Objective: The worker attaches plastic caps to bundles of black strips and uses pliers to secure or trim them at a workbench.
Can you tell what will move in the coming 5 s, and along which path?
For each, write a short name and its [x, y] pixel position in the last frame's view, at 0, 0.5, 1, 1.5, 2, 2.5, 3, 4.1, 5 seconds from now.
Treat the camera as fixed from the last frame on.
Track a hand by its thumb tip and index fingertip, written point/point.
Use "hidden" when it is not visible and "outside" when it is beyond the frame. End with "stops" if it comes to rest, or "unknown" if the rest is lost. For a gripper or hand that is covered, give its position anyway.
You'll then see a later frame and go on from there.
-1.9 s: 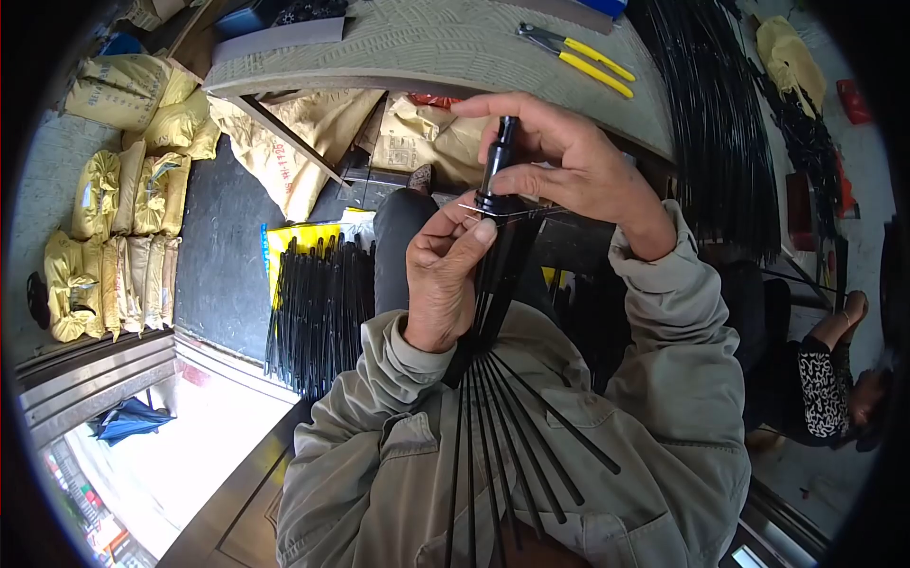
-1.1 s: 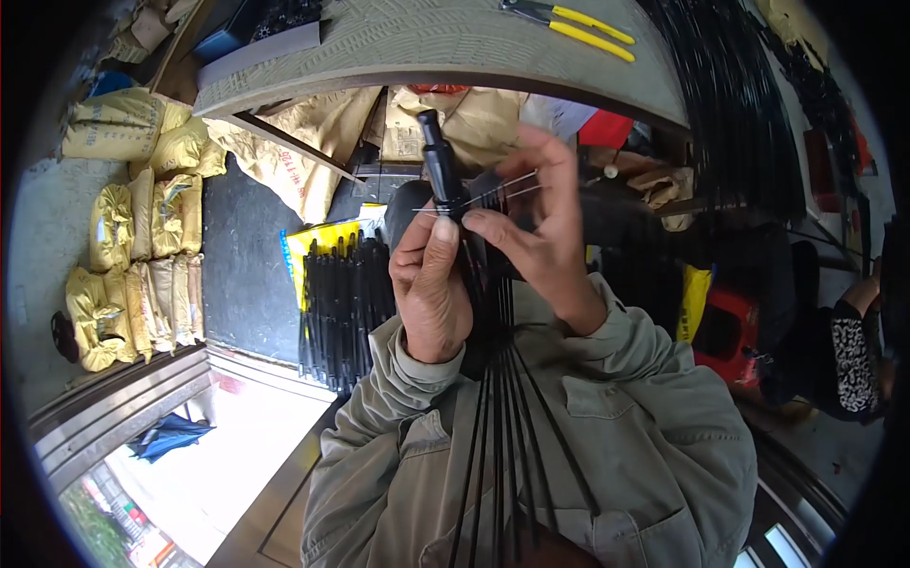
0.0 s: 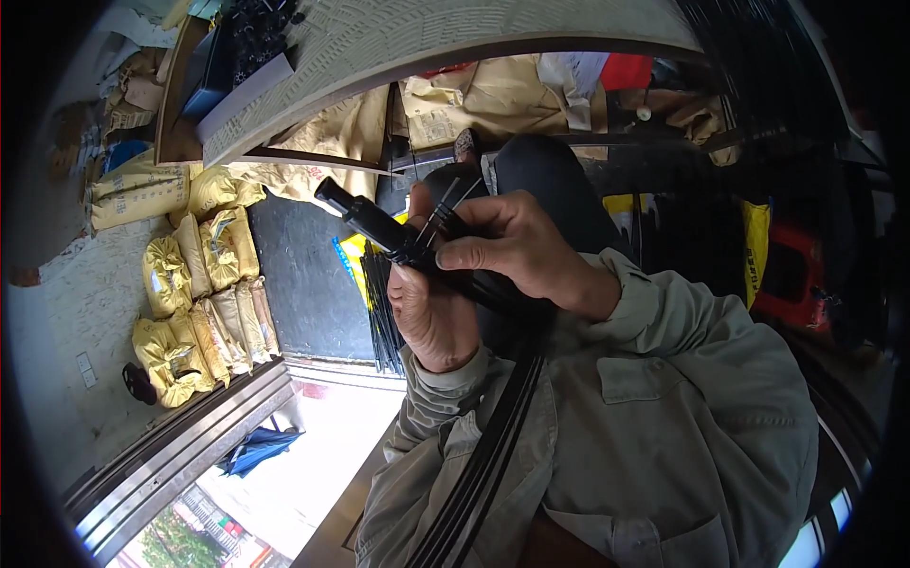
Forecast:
bundle of black umbrella ribs: [520, 315] [468, 269] [356, 265] [351, 288] [358, 286] [354, 290] [352, 291] [358, 306] [352, 318]
black tubular plastic runner: [367, 217] [399, 178] [332, 213] [329, 241] [328, 249] [329, 254] [332, 262] [339, 284] [337, 298]
left hand: [396, 269]/[412, 207] [394, 293]/[408, 201] [373, 247]/[344, 219] [355, 275]/[346, 248] [358, 269]/[355, 244] [363, 277]/[356, 253] [356, 290]/[364, 245] [359, 306]/[367, 251] [355, 332]/[383, 269]
right hand: [442, 261]/[434, 245] [454, 256]/[448, 236] [406, 251]/[412, 229] [394, 266]/[396, 247] [388, 269]/[397, 243] [401, 274]/[406, 256] [398, 277]/[403, 254] [412, 293]/[415, 276] [413, 303]/[413, 273]

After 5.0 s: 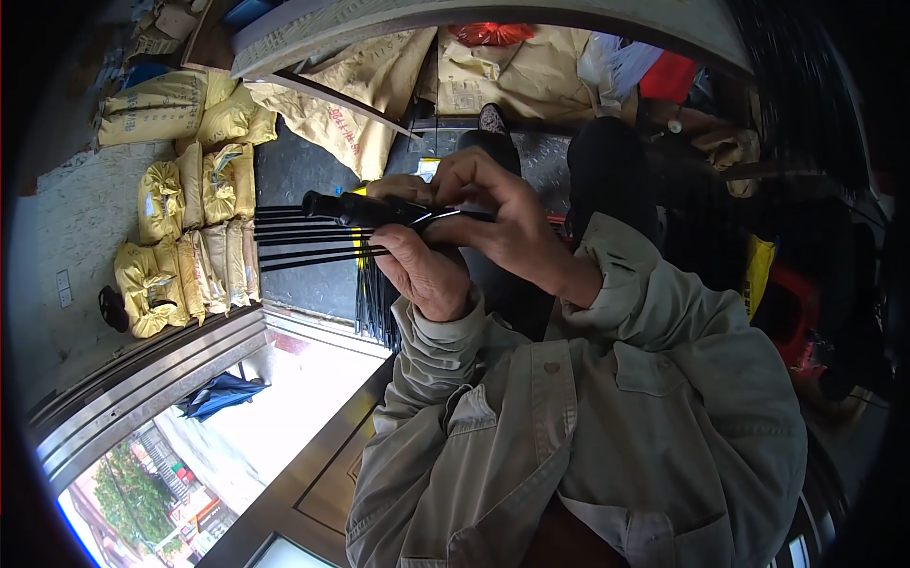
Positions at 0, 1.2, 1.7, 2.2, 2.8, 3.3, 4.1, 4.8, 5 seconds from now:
bundle of black umbrella ribs: [367, 234] [457, 198] [489, 205] [493, 214] [515, 209] [527, 278] [531, 277] [499, 231] [489, 227]
black tubular plastic runner: [355, 209] [462, 165] [509, 172] [516, 187] [539, 193] [554, 260] [558, 257] [528, 213] [517, 198]
yellow-handled pliers: outside outside outside [605, 150] [616, 212] [663, 279] [662, 270] [636, 187] [622, 195]
left hand: [373, 241]/[413, 188] [514, 178]/[495, 155] [544, 199]/[529, 185] [539, 210]/[531, 190] [554, 214]/[536, 193] [588, 309]/[601, 232] [590, 313]/[608, 232] [593, 253]/[565, 176] [589, 248]/[557, 173]
right hand: [435, 233]/[444, 199] outside outside/[673, 15] [664, 101]/[643, 64] [662, 170]/[658, 162] [701, 312]/[671, 261] [716, 314]/[676, 265] [688, 183]/[662, 154] [667, 208]/[646, 179]

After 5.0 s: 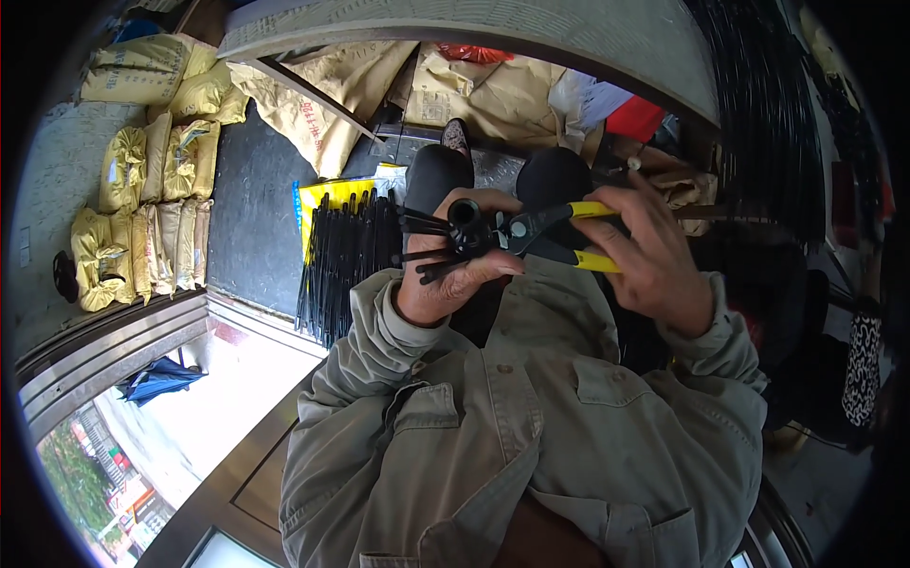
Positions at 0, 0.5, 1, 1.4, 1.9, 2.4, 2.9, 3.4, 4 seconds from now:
bundle of black umbrella ribs: [438, 248] [424, 246] [371, 275] [372, 273] [363, 297] [360, 259] [370, 234] [376, 174] [374, 214]
black tubular plastic runner: [468, 224] [447, 230] [374, 258] [378, 260] [377, 284] [370, 245] [402, 198] [407, 140] [384, 169]
yellow-handled pliers: [566, 234] [544, 224] [535, 212] [527, 250] [545, 286] [522, 220] [537, 234] [489, 244] [506, 216]
left hand: [528, 278]/[509, 205] [512, 275]/[478, 175] [459, 248]/[407, 152] [469, 273]/[436, 166] [451, 322]/[454, 239] [455, 279]/[440, 210] [387, 240]/[448, 181] [368, 180]/[447, 172] [370, 208]/[432, 183]
right hand: [611, 246]/[593, 218] [535, 276]/[531, 251] [534, 198]/[517, 180] [551, 258]/[549, 222] [560, 283]/[553, 217] [572, 223]/[563, 199] [576, 269]/[569, 250] [505, 281]/[505, 274] [530, 242]/[524, 211]

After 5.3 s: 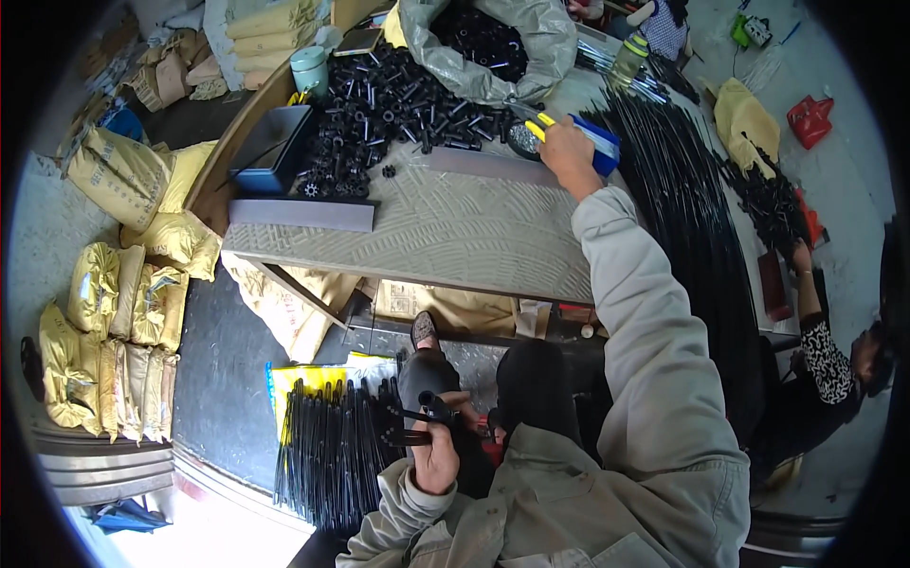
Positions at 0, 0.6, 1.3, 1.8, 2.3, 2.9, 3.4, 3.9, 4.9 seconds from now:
bundle of black umbrella ribs: [424, 429] [427, 430] [495, 500] [503, 507] [488, 505] [474, 501] [461, 506] [447, 507] [464, 514]
black tubular plastic runner: [437, 408] [429, 406] [519, 461] [524, 473] [511, 473] [491, 468] [479, 476] [460, 476] [483, 485]
yellow-handled pliers: [535, 122] [549, 123] [594, 422] [605, 417] [590, 421] [544, 396] [537, 396] [542, 398] [545, 407]
left hand: [427, 419]/[464, 397] [425, 425]/[457, 403] [519, 497]/[527, 451] [536, 503]/[537, 461] [518, 505]/[519, 464] [497, 507]/[489, 441] [493, 501]/[489, 452] [473, 508]/[481, 450] [499, 508]/[493, 464]
right hand: [542, 144]/[552, 138] [539, 164]/[540, 156] [541, 473]/[542, 462] [553, 481]/[554, 467] [539, 483]/[536, 471] [518, 481]/[518, 468] [507, 487]/[506, 470] [505, 480]/[499, 464] [511, 493]/[512, 478]

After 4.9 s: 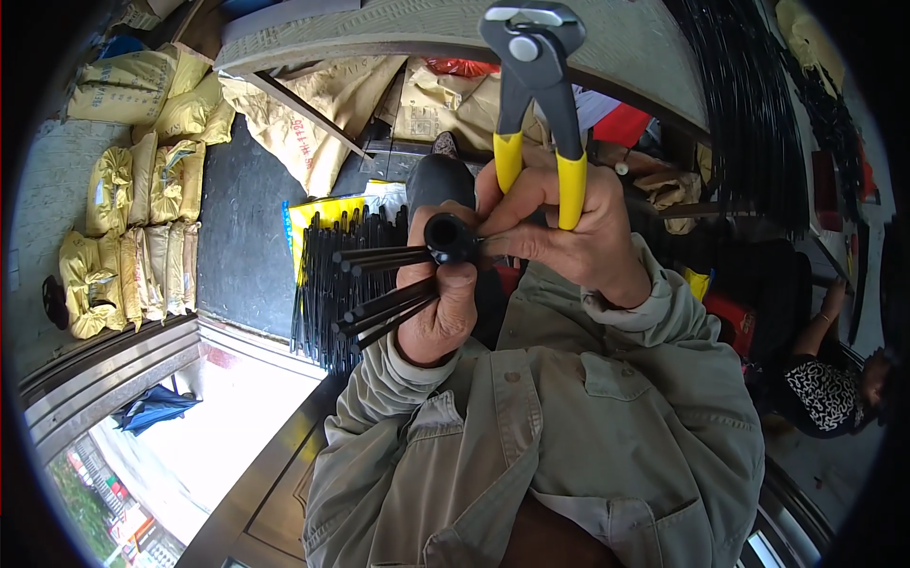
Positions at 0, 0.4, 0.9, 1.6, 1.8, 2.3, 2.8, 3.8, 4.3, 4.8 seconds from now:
bundle of black umbrella ribs: [419, 281] [361, 263] [396, 257] [381, 258] [393, 271] [398, 245] [407, 203] [516, 214] [544, 202] [536, 190]
black tubular plastic runner: [449, 239] [374, 216] [417, 210] [400, 219] [415, 239] [426, 208] [408, 174] hidden hidden hidden
yellow-handled pliers: [537, 125] [548, 210] [559, 192] [556, 204] [589, 241] [579, 216] [575, 39] [594, 20] stops
left hand: [464, 269]/[471, 219] [378, 244]/[445, 212] [419, 239]/[455, 196] [399, 243]/[456, 194] [417, 274]/[475, 218] [427, 244]/[474, 207] [420, 186]/[429, 168] [529, 197]/[518, 150] [512, 157]/[520, 147] [514, 166]/[528, 140]
right hand: [489, 259]/[491, 233] [574, 210]/[570, 189] [588, 183]/[585, 161] [577, 214]/[561, 191] [613, 282]/[595, 265] [594, 250]/[583, 239] [569, 82]/[570, 56] [481, 228]/[477, 221] [544, 169]/[549, 134] [579, 167]/[560, 133]

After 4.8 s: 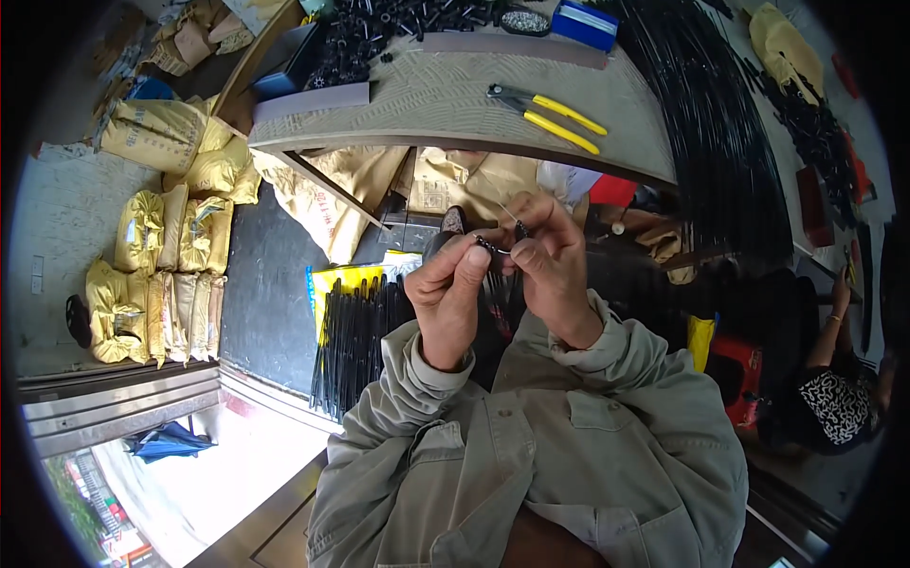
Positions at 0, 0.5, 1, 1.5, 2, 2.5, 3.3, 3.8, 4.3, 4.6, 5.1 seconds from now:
bundle of black umbrella ribs: [498, 270] [487, 274] [473, 290] [466, 258] [440, 258] [442, 251] [513, 247] [510, 248] [511, 246] [502, 267] [473, 292]
small round black notched cap: hidden hidden hidden hidden [381, 58] [414, 135] [505, 188] [498, 203] [502, 207] [493, 236] [465, 272]
left hand: [481, 252]/[493, 230] [490, 275]/[481, 223] [473, 305]/[470, 243] [482, 261]/[474, 233] [460, 246]/[457, 221] [463, 223]/[450, 202] [519, 223]/[501, 199] [501, 228]/[482, 192] [499, 231]/[484, 192] [487, 253]/[479, 220] [456, 286]/[465, 261]
right hand: [523, 251]/[518, 222] [508, 277]/[509, 232] [502, 300]/[505, 271] [489, 263]/[500, 239] [395, 64]/[392, 56] [422, 120]/[407, 110] [513, 219]/[510, 181] [515, 203]/[512, 184] [526, 210]/[534, 176] [512, 268]/[508, 244] [477, 302]/[479, 274]

